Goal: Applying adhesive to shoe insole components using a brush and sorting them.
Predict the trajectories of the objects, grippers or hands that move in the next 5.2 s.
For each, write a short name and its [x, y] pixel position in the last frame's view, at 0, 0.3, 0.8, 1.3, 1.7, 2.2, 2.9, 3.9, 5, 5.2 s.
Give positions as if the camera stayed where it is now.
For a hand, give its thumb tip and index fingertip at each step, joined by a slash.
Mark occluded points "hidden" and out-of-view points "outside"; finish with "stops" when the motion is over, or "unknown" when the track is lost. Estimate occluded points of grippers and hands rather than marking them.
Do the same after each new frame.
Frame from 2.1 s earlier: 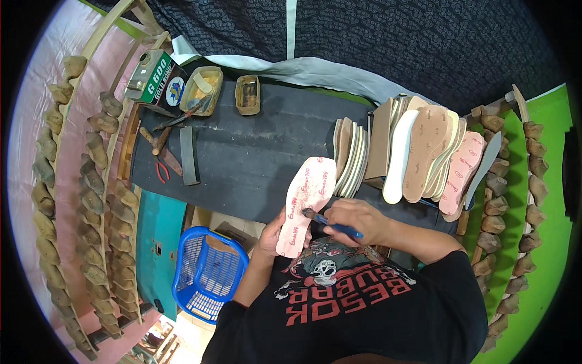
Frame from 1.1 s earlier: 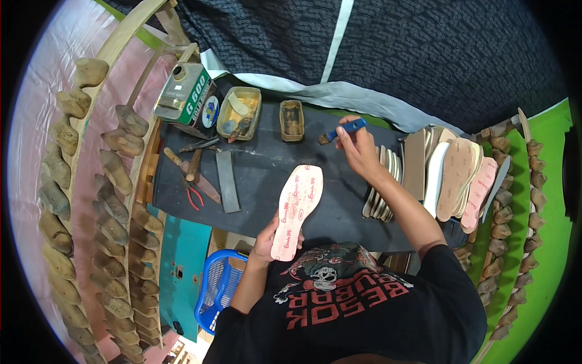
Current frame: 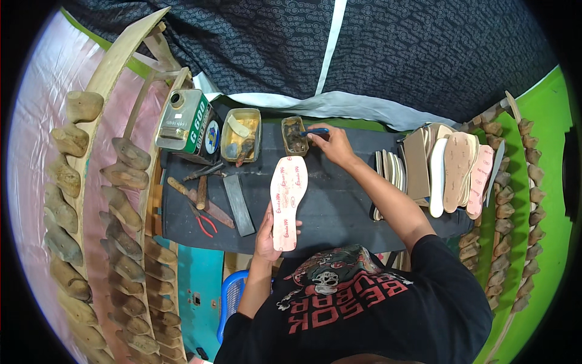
pink insole with red print: [287, 201] [298, 193] [336, 195] [351, 201] [348, 201] [350, 193] [357, 187] [361, 196] [355, 195] [354, 196]
blue-handled glue brush: [313, 132] [341, 124] [399, 153] [405, 183] [388, 212] [391, 215] [394, 231] [396, 189] [388, 176] [384, 187]
left hand: [270, 215]/[277, 198] [280, 207]/[285, 189] [320, 209]/[323, 191] [337, 216]/[337, 196] [334, 217]/[333, 196] [339, 212]/[336, 191] [342, 203]/[346, 187] [347, 213]/[351, 192] [326, 211]/[345, 191] [335, 214]/[345, 193]
right hand: [311, 137]/[311, 133] [341, 124]/[337, 122] [402, 153]/[404, 145] [405, 189]/[407, 179] [385, 218]/[390, 206] [387, 220]/[391, 211] [389, 235]/[392, 227] [392, 194]/[394, 185] [383, 179]/[385, 173] [379, 188]/[381, 183]

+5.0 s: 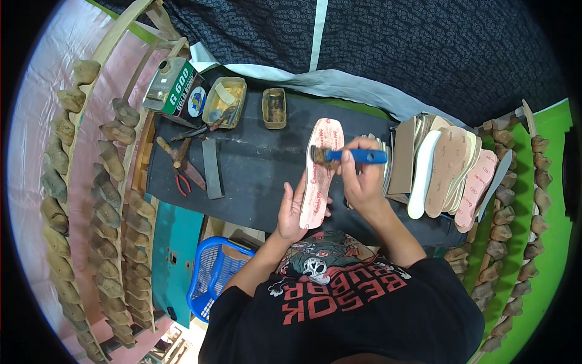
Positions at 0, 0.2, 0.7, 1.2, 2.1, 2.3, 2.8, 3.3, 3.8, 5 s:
pink insole with red print: [320, 173] [318, 174] [321, 174] [298, 179] [266, 174] [267, 168] [288, 166] [319, 171] [327, 156] [334, 167]
blue-handled glue brush: [349, 156] [341, 167] [344, 140] [315, 113] [293, 110] [301, 107] [353, 145] [361, 171] [367, 170] [373, 202]
left hand: [283, 184]/[311, 168] [292, 189]/[311, 170] [303, 196]/[313, 169] [280, 200]/[289, 176] [254, 193]/[261, 173] [254, 187]/[261, 166] [267, 184]/[279, 161] [300, 184]/[310, 162] [305, 170]/[317, 150] [299, 174]/[323, 152]
right hand: [342, 157]/[346, 152] [335, 167]/[339, 161] [337, 141]/[342, 135] [311, 119]/[314, 109] [291, 115]/[294, 109] [301, 109]/[300, 104] [360, 141]/[355, 136] [360, 168]/[360, 163] [363, 173]/[363, 166] [369, 204]/[367, 200]

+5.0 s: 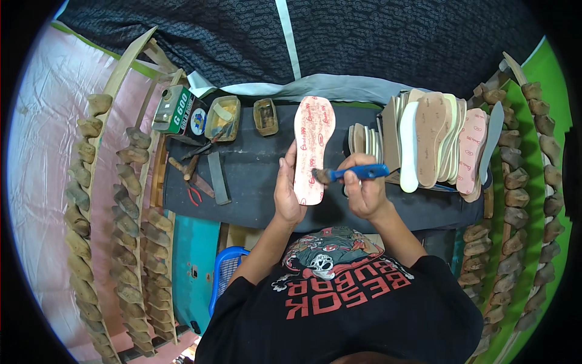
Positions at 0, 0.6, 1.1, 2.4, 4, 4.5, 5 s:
pink insole with red print: [312, 149] [304, 138] [312, 134] [305, 131] [317, 157] [306, 151] [310, 156]
blue-handled glue brush: [350, 173] [337, 176] [330, 173] [331, 147] [345, 195] [329, 219] [341, 145]
left hand: [279, 158]/[302, 139] [266, 149]/[294, 130] [283, 150]/[298, 130] [289, 157]/[292, 130] [286, 174]/[300, 152] [284, 174]/[298, 147] [289, 178]/[303, 151]
right hand: [345, 174]/[344, 172] [329, 180]/[329, 172] [319, 179]/[321, 170] [318, 154]/[322, 147] [331, 204]/[335, 190] [320, 217]/[320, 209] [330, 155]/[334, 143]

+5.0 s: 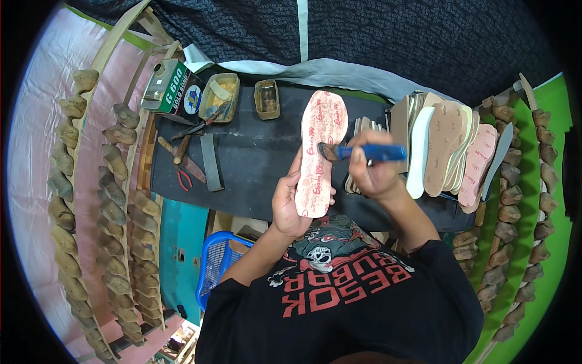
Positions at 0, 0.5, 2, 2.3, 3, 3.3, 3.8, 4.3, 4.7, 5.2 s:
pink insole with red print: [319, 153] [294, 163] [291, 165] [268, 189] [243, 240] [234, 258] [255, 240] [250, 244] [250, 248] [244, 252]
blue-handled glue brush: [362, 152] [323, 131] [273, 112] stops
left hand: [295, 176]/[310, 145] [271, 183]/[286, 158] [282, 196]/[282, 172] [273, 217]/[265, 195] [252, 258]/[241, 243] [244, 270]/[234, 259] [261, 262]/[253, 257] [259, 247]/[256, 250] [261, 258]/[259, 257] [252, 266]/[249, 260]
right hand: [344, 158]/[351, 145] [313, 137]/[317, 127] [288, 199]/[290, 164] [278, 223]/[267, 187] [249, 243]/[243, 238] [245, 258]/[242, 261] [263, 249]/[263, 251] [260, 244]/[259, 250] [254, 253]/[253, 248] [260, 252]/[259, 247]

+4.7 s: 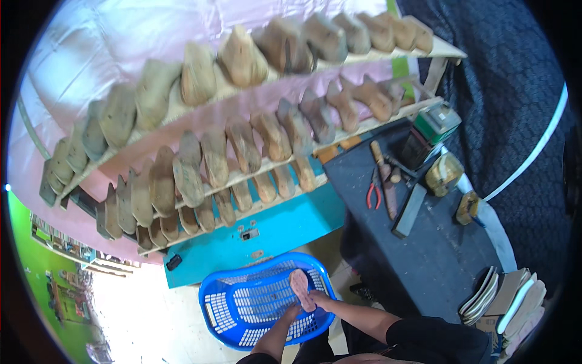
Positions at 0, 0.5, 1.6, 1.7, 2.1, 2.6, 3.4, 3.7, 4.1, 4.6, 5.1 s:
blue-handled glue brush: [482, 219] [482, 219] [482, 219] [482, 219] [480, 217] [477, 216] [468, 215] stops
tan insole: [478, 291] [478, 291] [478, 291] [478, 291] [478, 291] [478, 291] [478, 291] [482, 283] [480, 284] [474, 282] [478, 278]
left hand: [302, 305]/[295, 301] [297, 307]/[296, 298] [428, 281]/[429, 271] [435, 274]/[435, 265] [441, 265]/[439, 258] [446, 243]/[445, 241] [470, 283]/[469, 279] [466, 293]/[468, 290] [473, 283]/[473, 283] [469, 287]/[472, 283] [478, 277]/[482, 267]
right hand: [305, 297]/[305, 292] [342, 308]/[337, 301] [446, 276]/[440, 268] [449, 268]/[445, 259] [459, 227]/[468, 214] [464, 221]/[466, 215] [483, 282]/[490, 281] [478, 291]/[482, 282] [477, 290]/[485, 286] [476, 294]/[484, 287] [479, 289]/[485, 284]

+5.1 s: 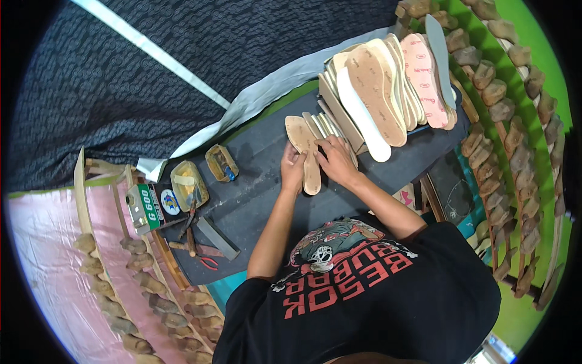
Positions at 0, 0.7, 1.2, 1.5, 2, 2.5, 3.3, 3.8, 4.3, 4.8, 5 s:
blue-handled glue brush: [227, 170] [227, 170] [229, 167] [233, 160] [236, 160] [252, 137] [270, 162] [299, 184] [312, 201] [327, 191] [318, 154]
tan insole: [306, 153] [281, 192] [275, 203] [270, 206] [270, 209] [272, 200] [280, 199] [287, 205] [289, 200] stops
left hand: [304, 152]/[296, 138] [272, 196]/[274, 183] [264, 214]/[266, 198] [260, 218]/[262, 202] [261, 220]/[262, 204] [263, 211]/[264, 195] [273, 209]/[273, 191] [278, 220]/[280, 200] [280, 216]/[278, 196] [283, 216]/[280, 194] [285, 215]/[283, 193]
right hand: [319, 155]/[317, 143] [271, 180]/[261, 159] [229, 175]/[225, 168] [231, 164]/[231, 159] [234, 163]/[235, 159] [255, 121]/[252, 131] [270, 169]/[270, 159] [298, 195]/[294, 180] [308, 209]/[305, 194] [318, 200]/[318, 185] [311, 172]/[312, 155]

